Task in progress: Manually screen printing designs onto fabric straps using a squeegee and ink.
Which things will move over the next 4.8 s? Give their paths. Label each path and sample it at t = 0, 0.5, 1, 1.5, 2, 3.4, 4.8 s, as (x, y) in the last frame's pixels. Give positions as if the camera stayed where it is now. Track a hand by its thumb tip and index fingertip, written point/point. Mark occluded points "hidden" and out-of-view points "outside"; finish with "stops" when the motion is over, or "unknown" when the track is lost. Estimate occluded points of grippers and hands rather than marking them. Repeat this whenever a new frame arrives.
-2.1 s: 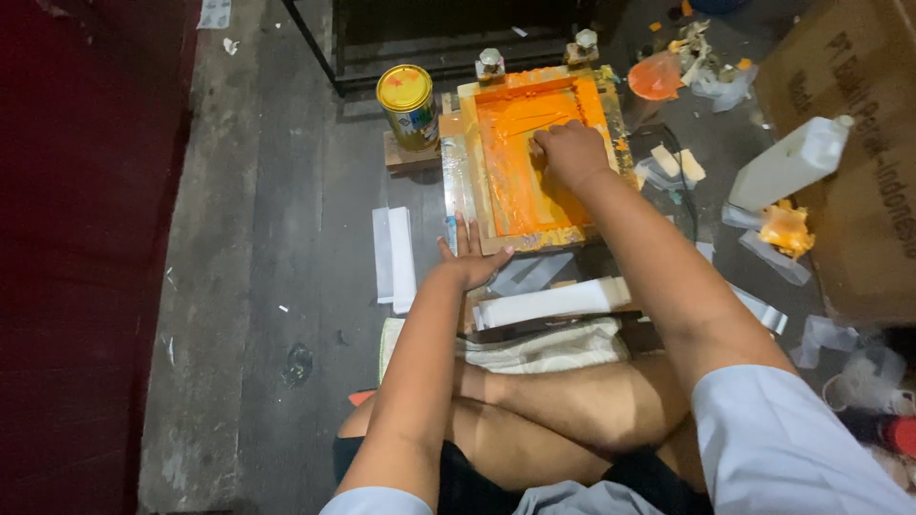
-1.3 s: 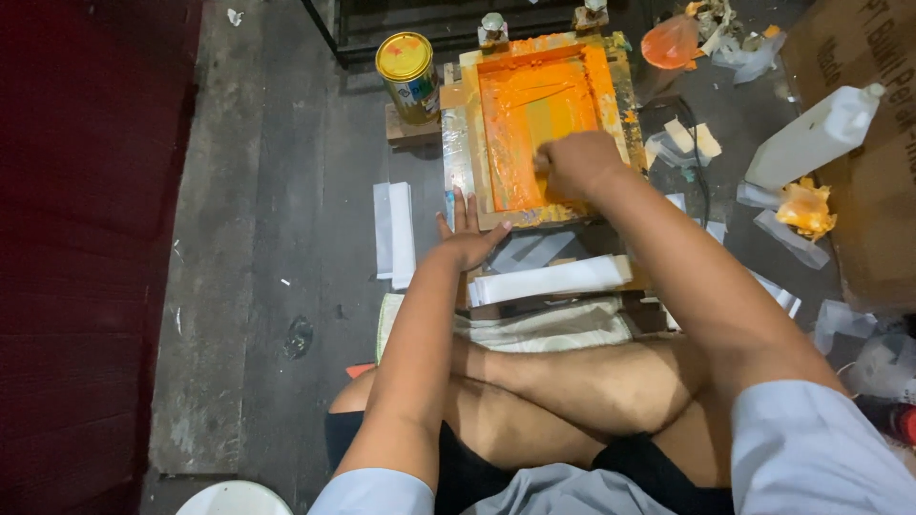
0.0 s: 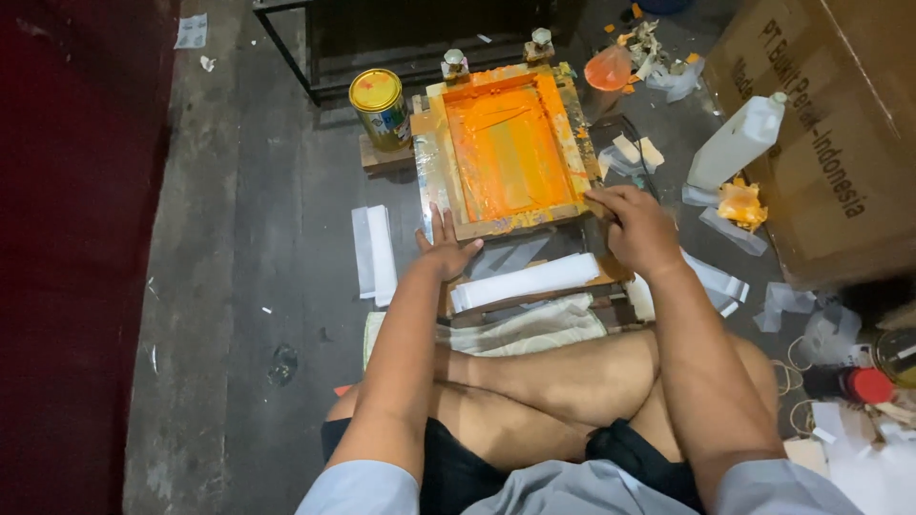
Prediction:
wooden squeegee: (607, 205) (588, 189) (583, 189) (595, 158) (597, 153) (582, 186) (579, 180)
wooden printing screen with orange ink: (508, 149) (508, 149) (510, 147) (518, 129) (519, 127) (509, 144) (499, 139)
translucent white fabric strap: hidden hidden hidden (522, 220) (517, 213) (555, 235) (551, 229)
left hand: (483, 236)/(446, 212) (477, 237)/(443, 210) (473, 236)/(441, 209) (501, 241)/(461, 224) (521, 242)/(520, 245) (491, 262)/(492, 249) (486, 256)/(472, 240)
right hand: (616, 224)/(587, 193) (594, 207)/(572, 184) (574, 226)/(573, 186) (573, 195)/(605, 155) (572, 190)/(619, 139) (567, 220)/(577, 163) (596, 202)/(563, 197)

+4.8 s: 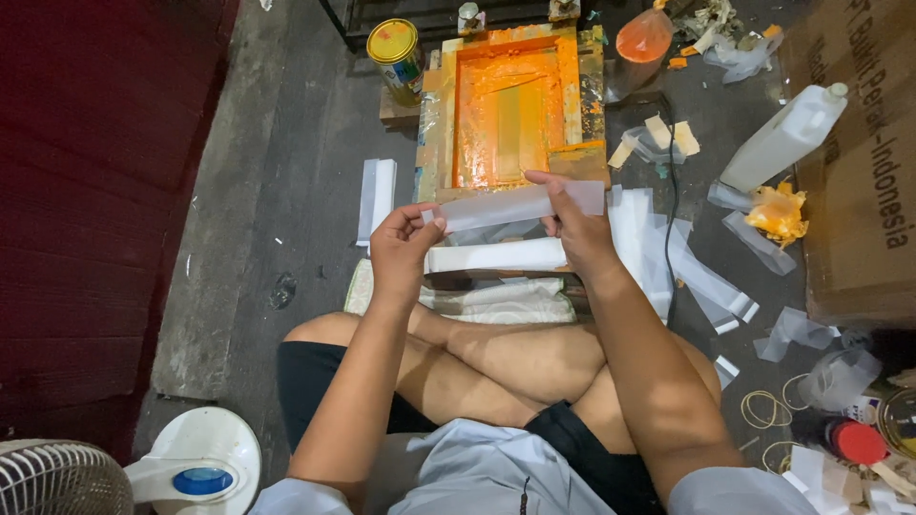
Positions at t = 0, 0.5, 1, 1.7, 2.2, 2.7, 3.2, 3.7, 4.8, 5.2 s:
translucent white fabric strap: (512, 206) (488, 202) (482, 202) (476, 201) (485, 203) (481, 205) (466, 222) (458, 224) (438, 221) (450, 214)
left hand: (440, 223)/(433, 205) (418, 215)/(411, 199) (413, 212)/(406, 199) (518, 205)/(515, 183) (515, 188)/(515, 181) (449, 204)/(457, 205) (411, 233)/(406, 228) (397, 243)/(395, 234) (386, 232)/(378, 230) (386, 226)/(374, 225)
right hand: (556, 184)/(530, 176) (558, 176)/(534, 170) (555, 181)/(543, 170) (545, 186)/(539, 167) (543, 194)/(537, 176) (556, 191)/(552, 173) (525, 216)/(524, 201) (516, 222)/(513, 208) (471, 227)/(511, 185) (448, 216)/(491, 178)

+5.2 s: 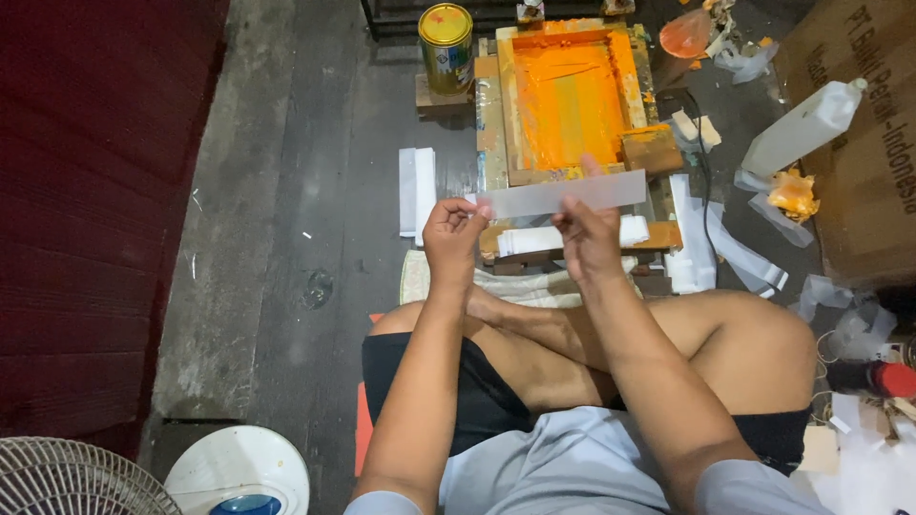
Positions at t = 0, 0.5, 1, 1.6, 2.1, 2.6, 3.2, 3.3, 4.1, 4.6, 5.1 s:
translucent white fabric strap: (558, 195) (555, 200) (547, 196) (538, 199) (514, 191) (468, 220) (486, 213) (500, 211) (546, 200) (498, 157) (466, 150)
left hand: (487, 209)/(471, 208) (496, 215)/(475, 210) (481, 210)/(460, 208) (476, 207)/(452, 199) (487, 205)/(472, 171) (517, 207)/(521, 180) (506, 200)/(515, 176) (505, 201)/(515, 179) (488, 198)/(485, 188) (454, 176)/(444, 167) (444, 194)/(438, 186)
right hand: (570, 195)/(596, 159) (515, 199)/(515, 207) (576, 185)/(574, 182) (618, 188)/(609, 174) (598, 187)/(595, 178) (523, 211)/(522, 202) (570, 200)/(569, 191) (583, 203)/(582, 193) (630, 187)/(629, 175) (572, 126)/(560, 114) (507, 109)/(497, 111)

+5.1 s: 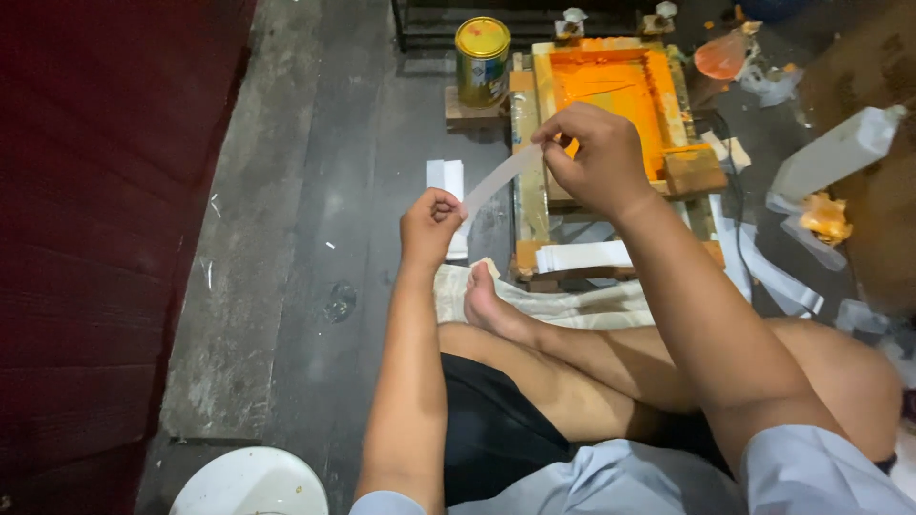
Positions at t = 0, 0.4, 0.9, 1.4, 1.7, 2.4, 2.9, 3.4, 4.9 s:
translucent white fabric strap: (498, 177) (458, 168) (443, 181) (444, 186) (447, 192) (449, 203) (449, 203) (449, 203) hidden
left hand: (463, 216)/(457, 207) (449, 225)/(450, 217) (446, 235)/(447, 224) (449, 235)/(446, 227) (434, 221)/(429, 214) (432, 227)/(418, 218) (428, 228)/(421, 221) (428, 228)/(419, 212) (457, 220)/(453, 208)
right hand: (551, 141)/(541, 143) (481, 122)/(473, 115) (459, 151)/(448, 148) (461, 168)/(446, 157) (460, 168)/(446, 156) (456, 188)/(440, 160) (456, 190)/(442, 161) (456, 191)/(441, 160) (455, 172)/(452, 153)

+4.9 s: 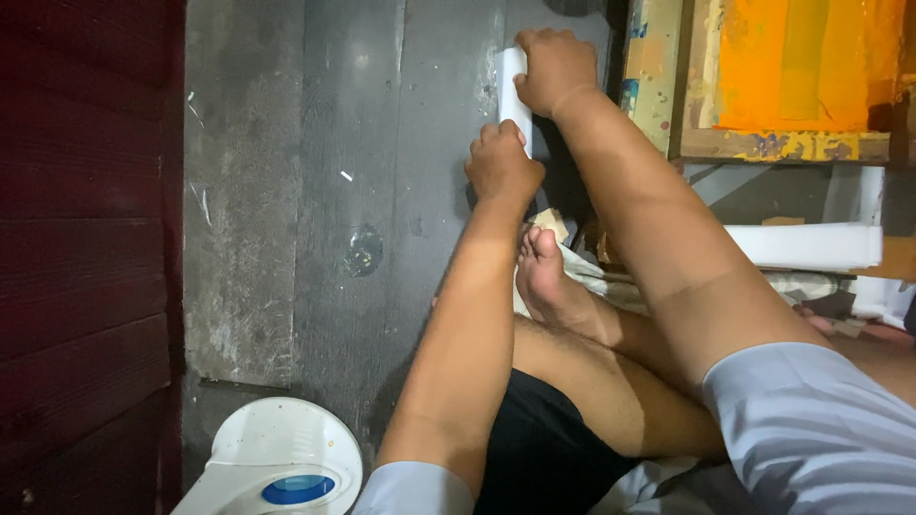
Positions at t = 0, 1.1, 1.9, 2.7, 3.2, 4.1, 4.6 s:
translucent white fabric strap: hidden hidden hidden hidden hidden (752, 299) (759, 280)
left hand: (522, 163)/(518, 144) (533, 168)/(516, 128) (570, 218)/(561, 189) (675, 346)/(675, 293) (651, 318)/(656, 277) (656, 323)/(666, 279) (671, 306)/(670, 260)
right hand: (527, 77)/(526, 41) (518, 83)/(519, 36) (736, 255)/(746, 220) (846, 336)/(860, 281) (824, 316)/(832, 261) (844, 318)/(853, 278) (854, 302)/(871, 255)

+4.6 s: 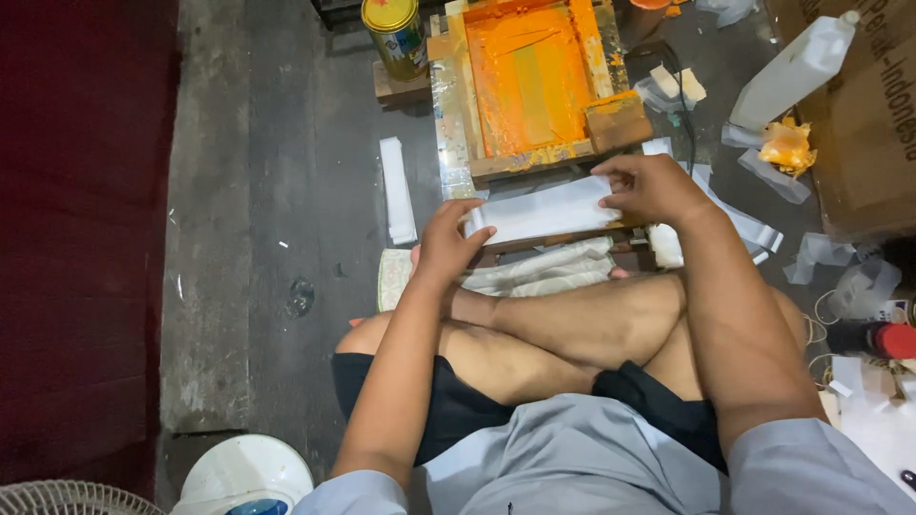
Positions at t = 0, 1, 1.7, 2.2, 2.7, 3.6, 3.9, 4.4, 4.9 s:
translucent white fabric strap: (541, 205) (570, 180) (546, 185) (530, 170) (492, 203) (478, 219) (501, 202) (526, 192) (525, 185)
left hand: (493, 232)/(482, 203) (496, 212)/(495, 206) (475, 218)/(471, 214) (450, 197)/(447, 192) (494, 217)/(500, 205) (474, 207)/(490, 183) (456, 200)/(474, 180) (456, 204)/(454, 215) (454, 199)/(453, 200)
right hand: (605, 205)/(600, 175) (561, 213)/(562, 199) (572, 174)/(573, 185) (614, 154)/(604, 152) (566, 191)/(563, 177) (552, 203)/(554, 194) (575, 188)/(578, 180) (600, 178)/(602, 169) (600, 177)/(595, 169)

